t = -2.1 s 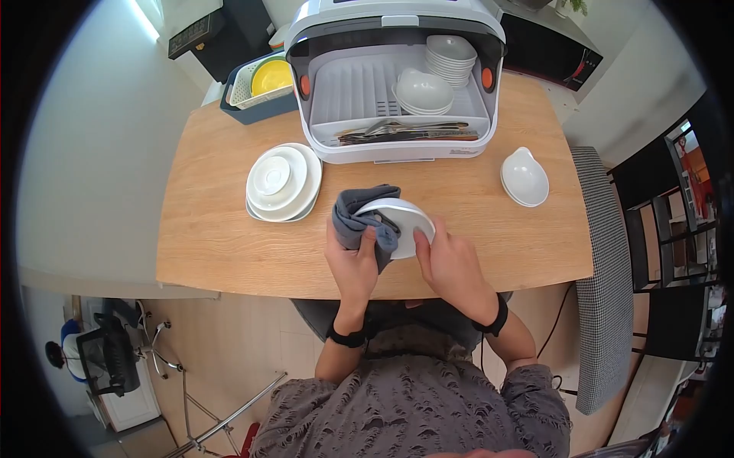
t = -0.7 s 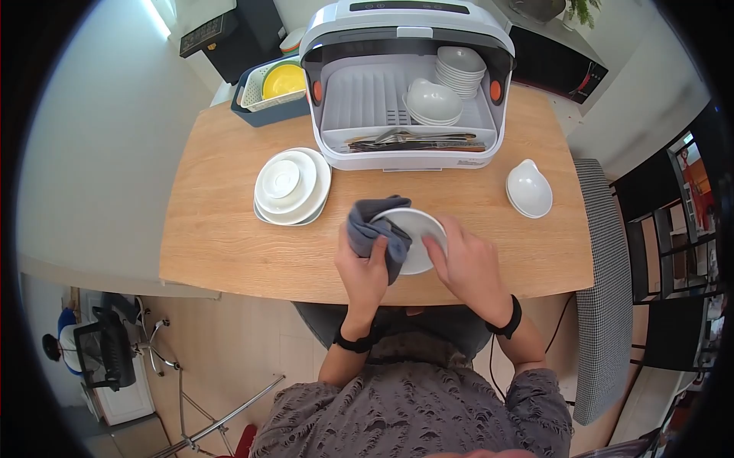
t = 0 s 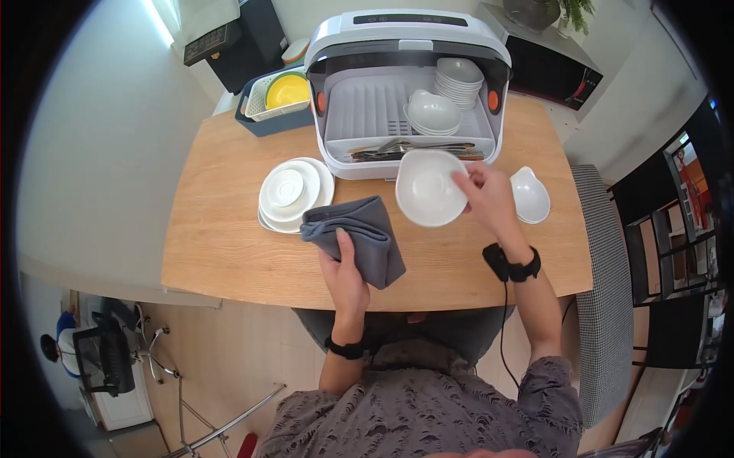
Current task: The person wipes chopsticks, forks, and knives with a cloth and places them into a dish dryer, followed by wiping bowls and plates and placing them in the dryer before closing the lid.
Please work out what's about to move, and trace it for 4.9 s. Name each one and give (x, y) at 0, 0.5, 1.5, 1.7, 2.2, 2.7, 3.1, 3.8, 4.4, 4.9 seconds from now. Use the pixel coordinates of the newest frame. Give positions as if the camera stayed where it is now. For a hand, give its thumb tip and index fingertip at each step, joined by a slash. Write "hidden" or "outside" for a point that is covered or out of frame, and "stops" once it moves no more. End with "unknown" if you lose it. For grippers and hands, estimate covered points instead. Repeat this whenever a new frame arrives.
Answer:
gray cloth: (361, 237) (356, 250) (389, 242) (401, 242) (390, 236) (382, 231) (394, 245) (427, 261) (424, 261) (420, 264)
white bowl with tab handle: (431, 188) (434, 107) stops
white bowl with tab handle: (530, 194) (532, 193) (536, 191) (490, 196) (421, 239) (421, 229) (419, 242) (427, 275) (423, 278) (421, 282)
left hand: (341, 232)/(343, 221) (314, 238)/(340, 223) (346, 228)/(379, 218) (358, 226)/(394, 218) (392, 243)/(377, 213) (397, 235)/(380, 221) (391, 252)/(383, 227) (400, 266)/(415, 234) (399, 271)/(419, 233) (395, 268)/(414, 236)
right hand: (455, 172)/(454, 177) (478, 113)/(489, 119) (551, 210)/(553, 201) (508, 215)/(517, 198) (438, 241)/(443, 228) (428, 243)/(424, 243) (442, 258)/(441, 243) (447, 261)/(447, 245) (441, 265)/(442, 247) (438, 265)/(441, 254)

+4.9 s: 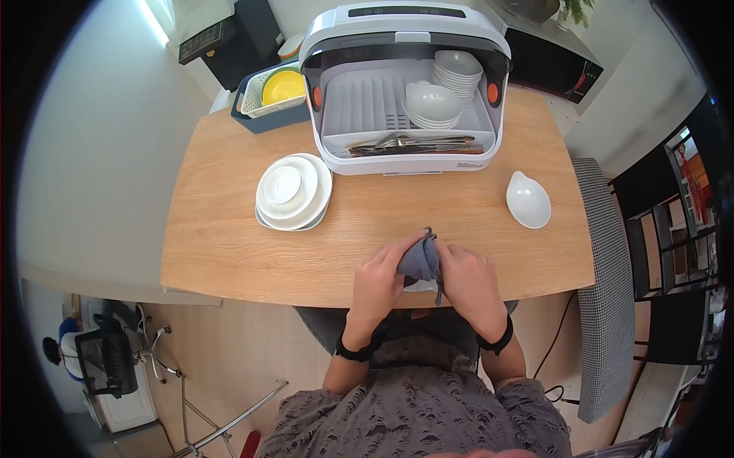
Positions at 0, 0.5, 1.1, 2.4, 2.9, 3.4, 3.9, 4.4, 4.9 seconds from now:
gray cloth: (420, 261) (409, 251) (378, 237) (389, 237) (417, 247) (413, 235) (399, 228) (400, 232) (409, 247)
white bowl with tab handle: (421, 279) (422, 267) (408, 231) (429, 98) stops
white bowl with tab handle: (529, 200) (529, 200) (529, 200) (524, 205) (452, 206) (433, 241) (438, 228) (430, 231) (430, 239)
left hand: (394, 265)/(413, 233) (399, 257)/(402, 228) (381, 236)/(371, 221) (358, 225)/(393, 208) (393, 230)/(412, 216) (403, 243)/(402, 213) (416, 232)/(407, 216) (403, 240)/(399, 215) (414, 249)/(408, 222)
right hand: (439, 261)/(441, 250) (438, 248)/(442, 232) (424, 238)/(426, 238) (542, 216)/(548, 218) (477, 234)/(484, 228) (449, 251)/(454, 232) (440, 245)/(442, 233) (447, 253)/(449, 228) (454, 253)/(455, 240)

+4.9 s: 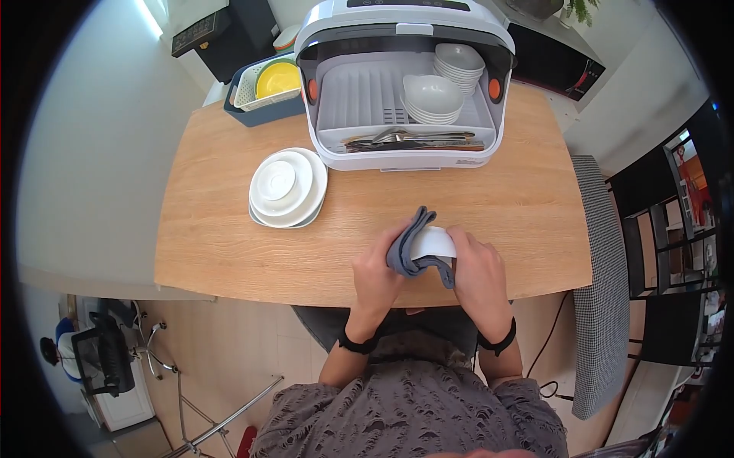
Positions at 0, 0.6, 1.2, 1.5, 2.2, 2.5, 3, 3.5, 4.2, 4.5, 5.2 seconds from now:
gray cloth: (408, 248) (388, 236) (412, 251) (390, 241) (405, 251) (387, 241) (379, 236) (371, 252) (294, 266) (278, 276) (291, 261)
white bowl with tab handle: (432, 244) (424, 233) (434, 243) (422, 238) (425, 243) (421, 236) (413, 230) (448, 97) (432, 87) stops
left hand: (413, 250)/(407, 223) (400, 236)/(391, 213) (400, 251)/(399, 223) (393, 245)/(382, 220) (394, 254)/(394, 223) (388, 245)/(378, 215) (381, 232)/(373, 214) (325, 233)/(359, 223) (255, 275)/(277, 244) (245, 276)/(276, 246) (256, 265)/(281, 238)
right hand: (454, 254)/(455, 241) (441, 240)/(444, 233) (450, 247)/(452, 239) (444, 251)/(448, 236) (447, 250)/(447, 240) (441, 247)/(442, 236) (425, 243)/(430, 235) (471, 91)/(475, 104) (289, 178)/(312, 169) (292, 178)/(311, 176) (301, 169)/(312, 173)

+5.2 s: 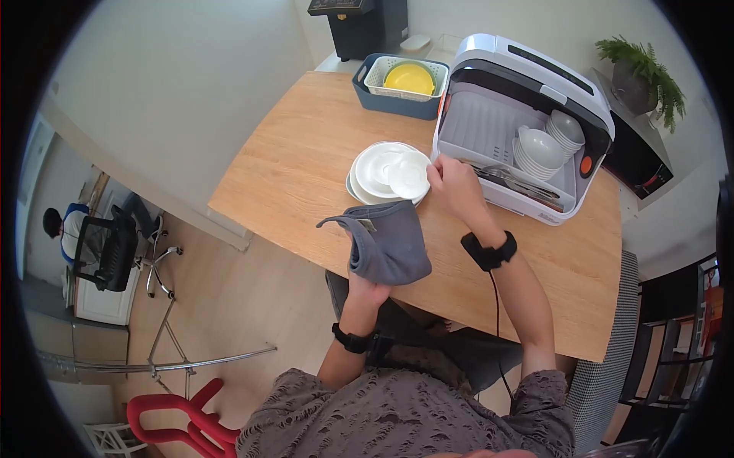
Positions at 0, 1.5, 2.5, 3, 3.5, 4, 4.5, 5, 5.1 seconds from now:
gray cloth: (387, 242) (453, 252) (386, 236) (388, 230) (371, 235) (375, 238) (375, 241) (415, 245) (416, 241)
small white sauce dish: (411, 175) (466, 247) (457, 124) (451, 121) stops
small white sauce dish: (383, 168) (383, 168) (383, 168) (383, 168) (383, 168) (389, 165) (388, 168) (414, 213) (418, 214)
left hand: (354, 232)/(385, 219) (450, 253)/(445, 231) (363, 222)/(376, 218) (366, 217)/(378, 212) (348, 232)/(367, 215) (346, 235)/(366, 219) (344, 237)/(364, 222) (391, 225)/(405, 213) (414, 229)/(414, 216)
right hand: (430, 168)/(435, 176) (477, 254)/(484, 253) (465, 114)/(474, 120) (459, 111)/(464, 128) (412, 177)/(431, 183) (406, 168)/(422, 178) (407, 167)/(414, 173) (435, 206)/(437, 201) (435, 225)/(436, 217)

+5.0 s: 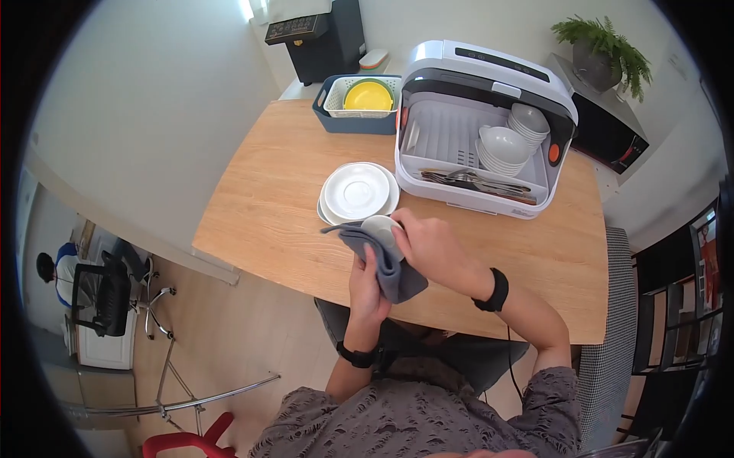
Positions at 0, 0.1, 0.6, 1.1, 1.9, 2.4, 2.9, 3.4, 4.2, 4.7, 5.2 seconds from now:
gray cloth: (388, 263) (388, 260) (404, 272) (416, 275) (377, 251) (380, 254) (354, 262) (347, 260) (345, 262) (347, 262) (382, 261)
small white sauce dish: (382, 234) (386, 234) (407, 244) (407, 249) (408, 256) (400, 242) (432, 133) (422, 131) stops
white saucer: (356, 190) (356, 190) (356, 190) (356, 190) (356, 190) (356, 190) (356, 190) (356, 190) (356, 190) (366, 187) (391, 231)
left hand: (362, 248)/(374, 234) (383, 249)/(383, 236) (405, 258)/(395, 245) (415, 264)/(405, 250) (375, 245)/(369, 235) (362, 243)/(362, 233) (322, 252)/(339, 241) (314, 250)/(332, 239) (316, 257)/(343, 238) (311, 265)/(332, 245) (379, 248)/(370, 235)
right hand: (399, 225)/(401, 219) (402, 243)/(402, 235) (423, 257)/(416, 245) (433, 266)/(418, 249) (416, 250)/(413, 224) (415, 245)/(416, 230) (442, 126)/(448, 126) (434, 134)/(439, 134) (374, 201)/(393, 208) (392, 174)/(399, 180) (428, 231)/(425, 208)

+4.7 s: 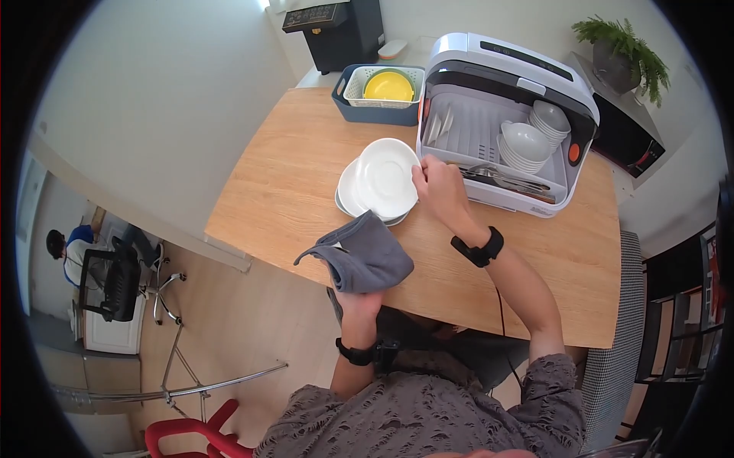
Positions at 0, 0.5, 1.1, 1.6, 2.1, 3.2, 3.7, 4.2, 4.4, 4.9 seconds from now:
gray cloth: (366, 254) (402, 255) (432, 270) (418, 260) (442, 270) (403, 254) (402, 255) (388, 265) stops
white saucer: (388, 179) (414, 224) (462, 276) (450, 252) (462, 275) (435, 250) (449, 244) (476, 138) (468, 122) (458, 120)
left hand: (329, 255)/(351, 236) (401, 241)/(391, 228) (442, 265)/(427, 244) (428, 254)/(410, 232) (434, 269)/(437, 239) (396, 240)/(392, 229) (394, 241)/(383, 221) (352, 243)/(372, 233) stops
right hand: (415, 167)/(422, 172) (452, 226)/(450, 203) (480, 261)/(471, 242) (490, 258)/(492, 249) (478, 268)/(483, 251) (457, 289)/(453, 264) (486, 240)/(477, 244) (494, 129)/(496, 134) (484, 116)/(489, 115) (464, 111)/(477, 123)

